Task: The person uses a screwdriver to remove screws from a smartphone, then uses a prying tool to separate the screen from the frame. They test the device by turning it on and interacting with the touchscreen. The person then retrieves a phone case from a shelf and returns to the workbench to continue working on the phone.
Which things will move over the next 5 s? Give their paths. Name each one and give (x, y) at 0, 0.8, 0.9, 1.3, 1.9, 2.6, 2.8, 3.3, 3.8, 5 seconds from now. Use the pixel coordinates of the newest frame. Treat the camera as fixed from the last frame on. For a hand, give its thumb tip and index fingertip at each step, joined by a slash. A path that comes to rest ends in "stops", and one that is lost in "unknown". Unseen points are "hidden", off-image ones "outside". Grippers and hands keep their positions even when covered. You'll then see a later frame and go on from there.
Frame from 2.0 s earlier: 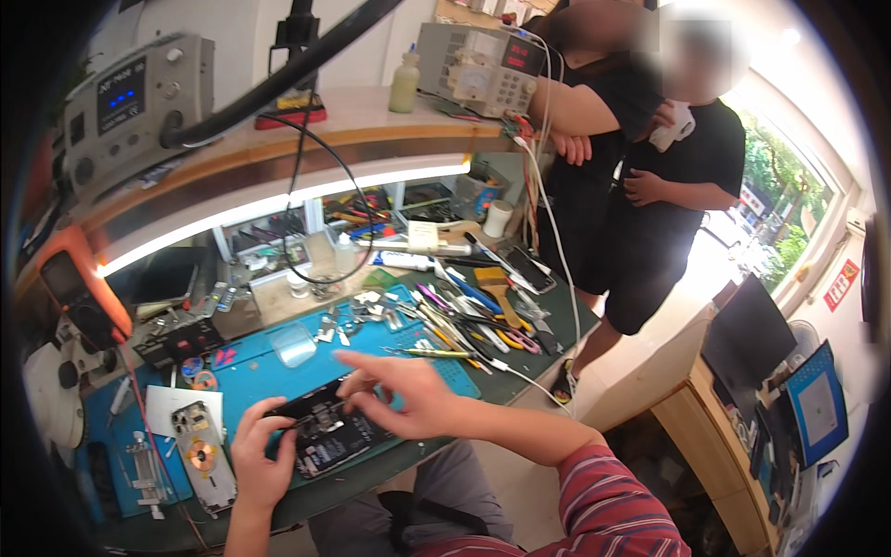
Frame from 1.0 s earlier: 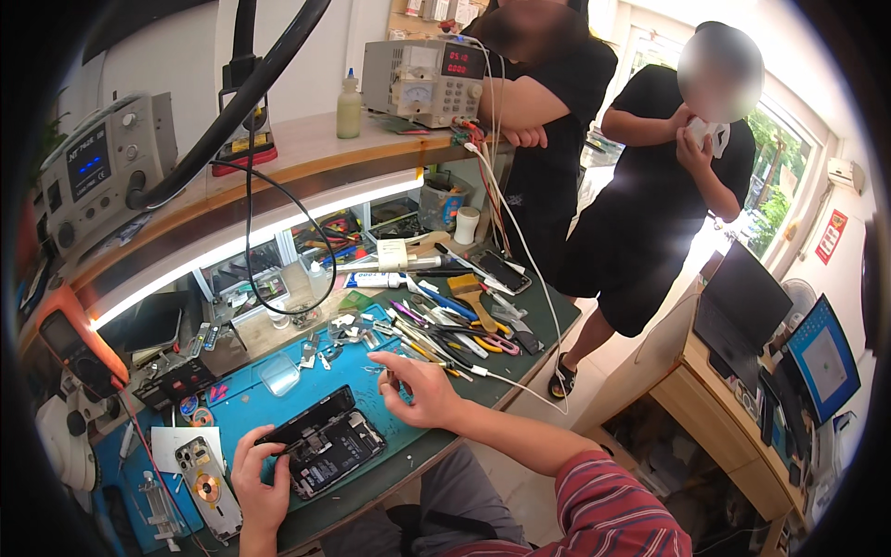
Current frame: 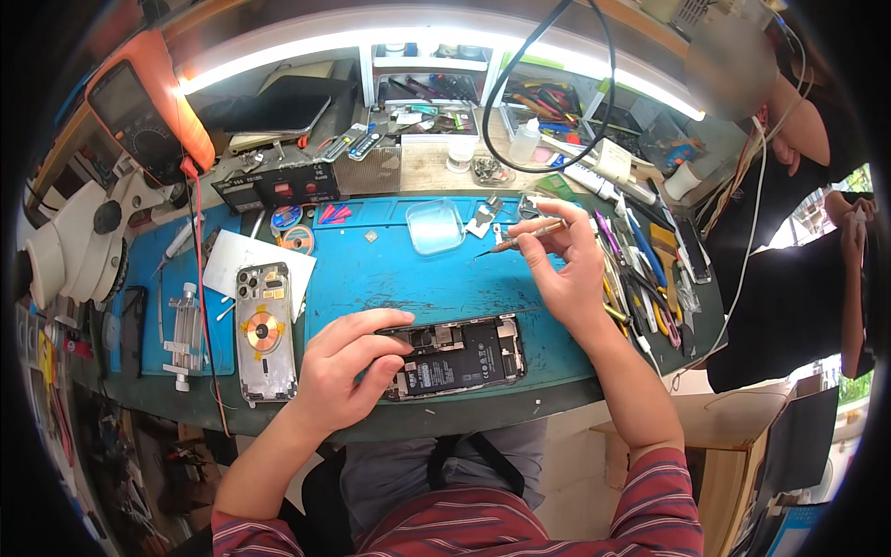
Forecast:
black smartphone: (452, 355) (456, 345) (458, 343) (432, 350) (451, 353) (444, 352) stops
silver and copper screwdriver: (526, 237) (569, 223) (584, 234) (476, 326) (490, 338) (486, 333) (484, 336) (484, 329) stops
left hand: (400, 357)/(400, 352) (390, 343)/(390, 333) (393, 341)/(393, 331) (391, 340)/(387, 327) (421, 353)/(410, 337) (413, 343)/(407, 336) stops
right hand: (526, 237)/(540, 203) (568, 223)/(591, 185) (570, 238)/(600, 196) (465, 326)/(481, 282) (488, 338)/(521, 304) (486, 334)/(516, 297) (483, 337)/(514, 301) (481, 331)/(510, 290) (479, 326)/(509, 288) (484, 329)/(519, 285)

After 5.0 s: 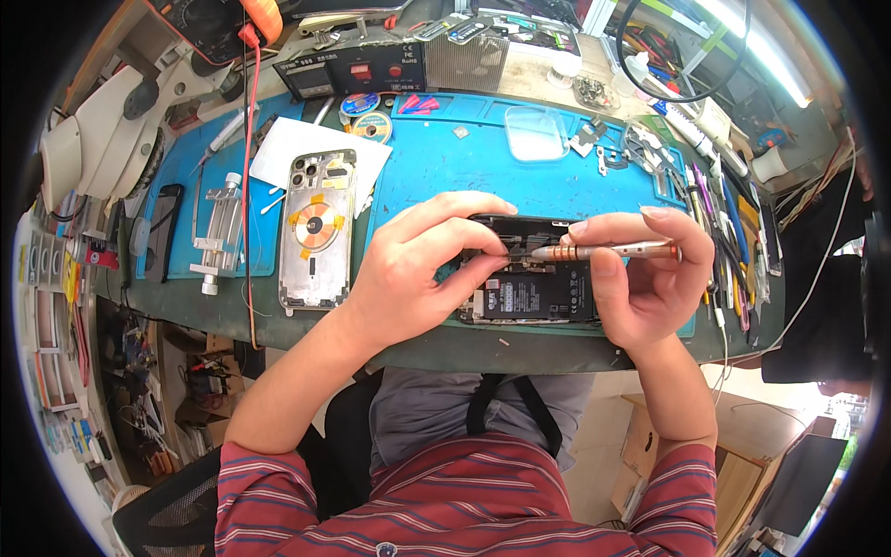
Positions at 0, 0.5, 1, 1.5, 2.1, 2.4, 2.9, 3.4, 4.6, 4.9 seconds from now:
silver and copper screwdriver: (601, 252) (598, 256) (667, 266) (715, 275) (667, 261) (667, 261) hidden hidden hidden hidden
gold screwdriver with black cap: hidden hidden hidden hidden (697, 227) (777, 219) (599, 267) (594, 256) stops

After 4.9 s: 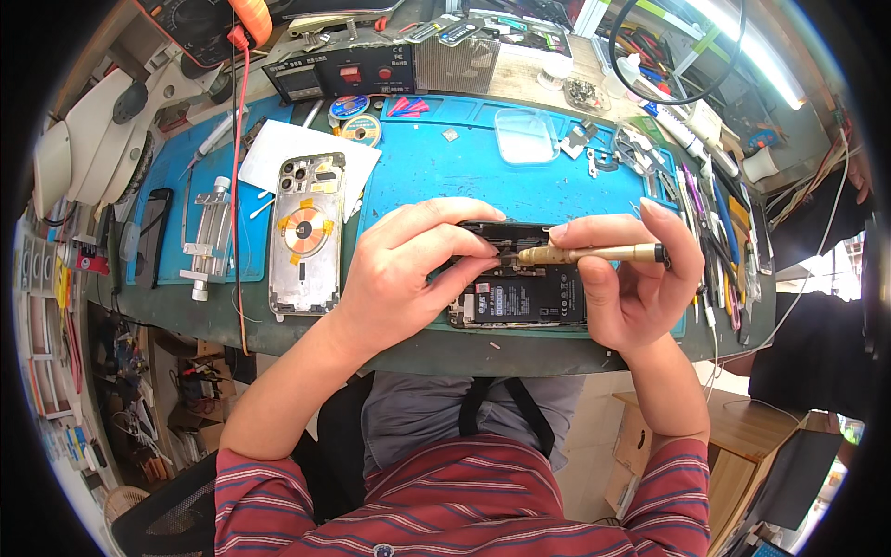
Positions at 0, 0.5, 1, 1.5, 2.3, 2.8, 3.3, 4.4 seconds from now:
gold screwdriver with black cap: (588, 255) (587, 254) (585, 253) (588, 250) (599, 251) (588, 274) (584, 270) (578, 261)
right hand: (577, 263)/(629, 191) (578, 263)/(629, 195) (576, 262)/(632, 197) (579, 257)/(639, 190) (592, 259)/(650, 194) (571, 275)/(597, 235) (568, 272)/(587, 231) (564, 266)/(572, 203)

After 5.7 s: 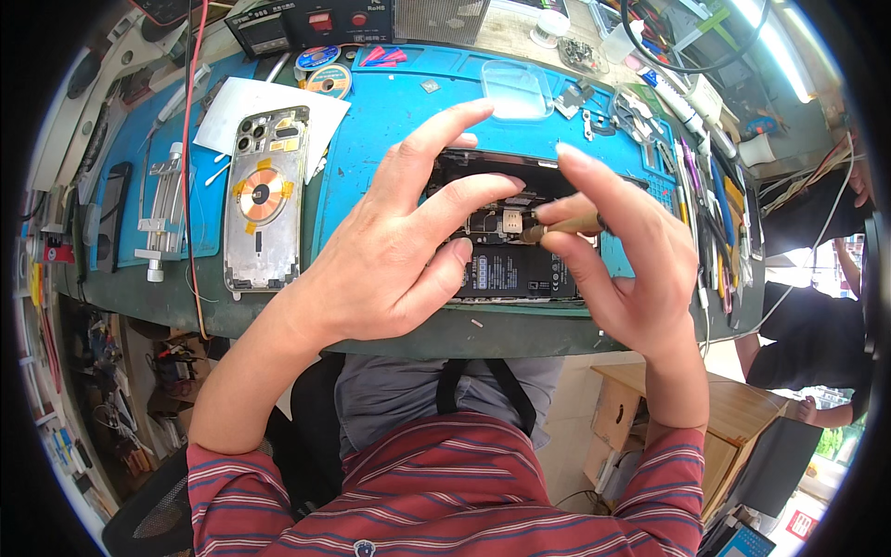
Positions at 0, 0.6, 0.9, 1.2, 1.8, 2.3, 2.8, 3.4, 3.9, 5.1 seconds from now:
gold screwdriver with black cap: (568, 226) (565, 223) (564, 225) (572, 223) (628, 131) (620, 129) (665, 180) (604, 205) stops
left hand: (447, 244)/(503, 184) (436, 240)/(499, 180) (427, 225)/(484, 181) (425, 216)/(480, 184) (422, 241)/(451, 247) (420, 236)/(452, 241) (466, 248)/(469, 224) (475, 244)/(467, 224) (467, 234)/(467, 225) (471, 232)/(467, 221)
right hand: (565, 233)/(560, 156) (563, 227)/(565, 146) (561, 228)/(562, 148) (554, 234)/(560, 153) (637, 126)/(660, 85) (628, 125)/(649, 83) (676, 175)/(724, 109) (602, 214)/(661, 123) (599, 213)/(657, 122) (599, 216)/(652, 126)

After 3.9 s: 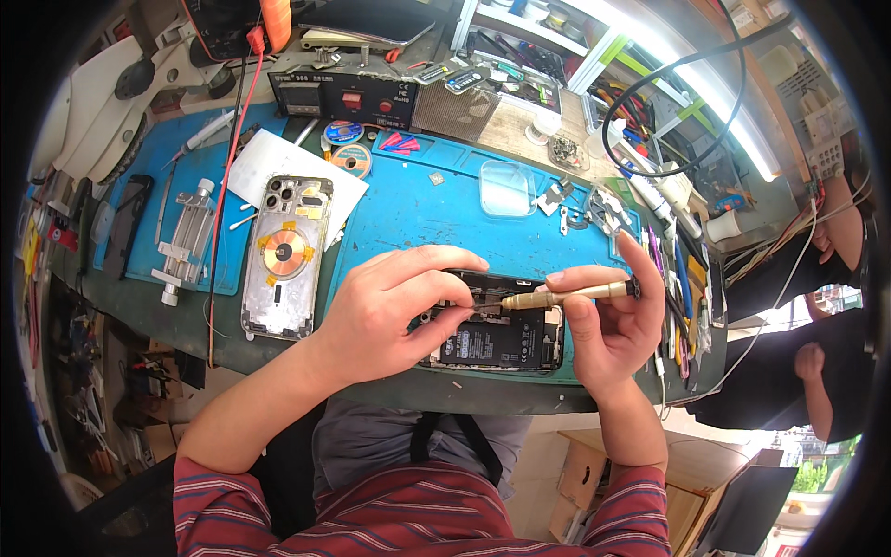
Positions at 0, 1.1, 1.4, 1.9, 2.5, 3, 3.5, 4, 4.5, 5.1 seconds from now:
black smartphone: (494, 326) (494, 326) (495, 326) (496, 326) (495, 327) (475, 322) stops
gold screwdriver with black cap: (567, 295) (563, 298) (563, 298) (562, 299) (572, 301) (520, 318) (509, 317) (497, 299) (492, 302) (530, 299)
left hand: (456, 311)/(458, 305) (459, 310)/(458, 302) (456, 310)/(457, 304) (455, 310)/(456, 304) (448, 306)/(457, 300) (437, 277)/(483, 245) (436, 276)/(479, 240) stops
right hand: (563, 302)/(617, 230) (562, 304)/(612, 233) (562, 305)/(613, 234) (561, 304)/(611, 236) (568, 306)/(622, 241) (505, 320)/(532, 270) (497, 318)/(505, 269) (497, 305)/(499, 234) (494, 304)/(486, 243) (525, 302)/(558, 225)

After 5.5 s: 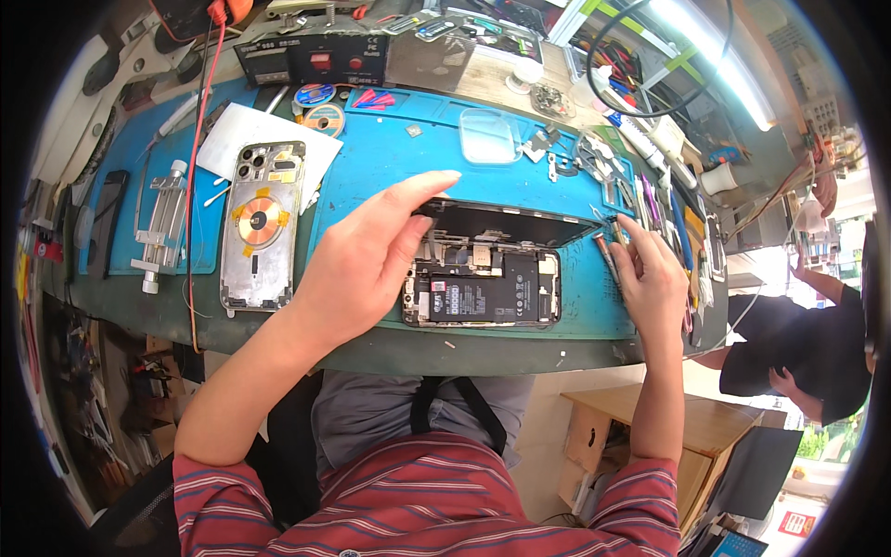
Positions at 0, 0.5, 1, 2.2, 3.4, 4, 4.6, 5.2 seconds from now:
black smartphone: (483, 273) (487, 284) (484, 285) (512, 284) (519, 296) (524, 293) (534, 295) (545, 301)
gold screwdriver with black cap: (620, 237) (626, 244) (636, 260) stops
left hand: (419, 222)/(447, 179) (424, 238)/(434, 222) (411, 328)/(457, 257) (484, 288)/(480, 214) (481, 310)/(497, 246) (508, 305)/(509, 279) (497, 308)/(507, 281) (529, 314)/(526, 289)
right hand: (621, 247)/(627, 221) (621, 268)/(629, 243) (531, 327)/(542, 237) (542, 335)/(551, 285) (555, 312)/(556, 284) (548, 311)/(547, 281) stops

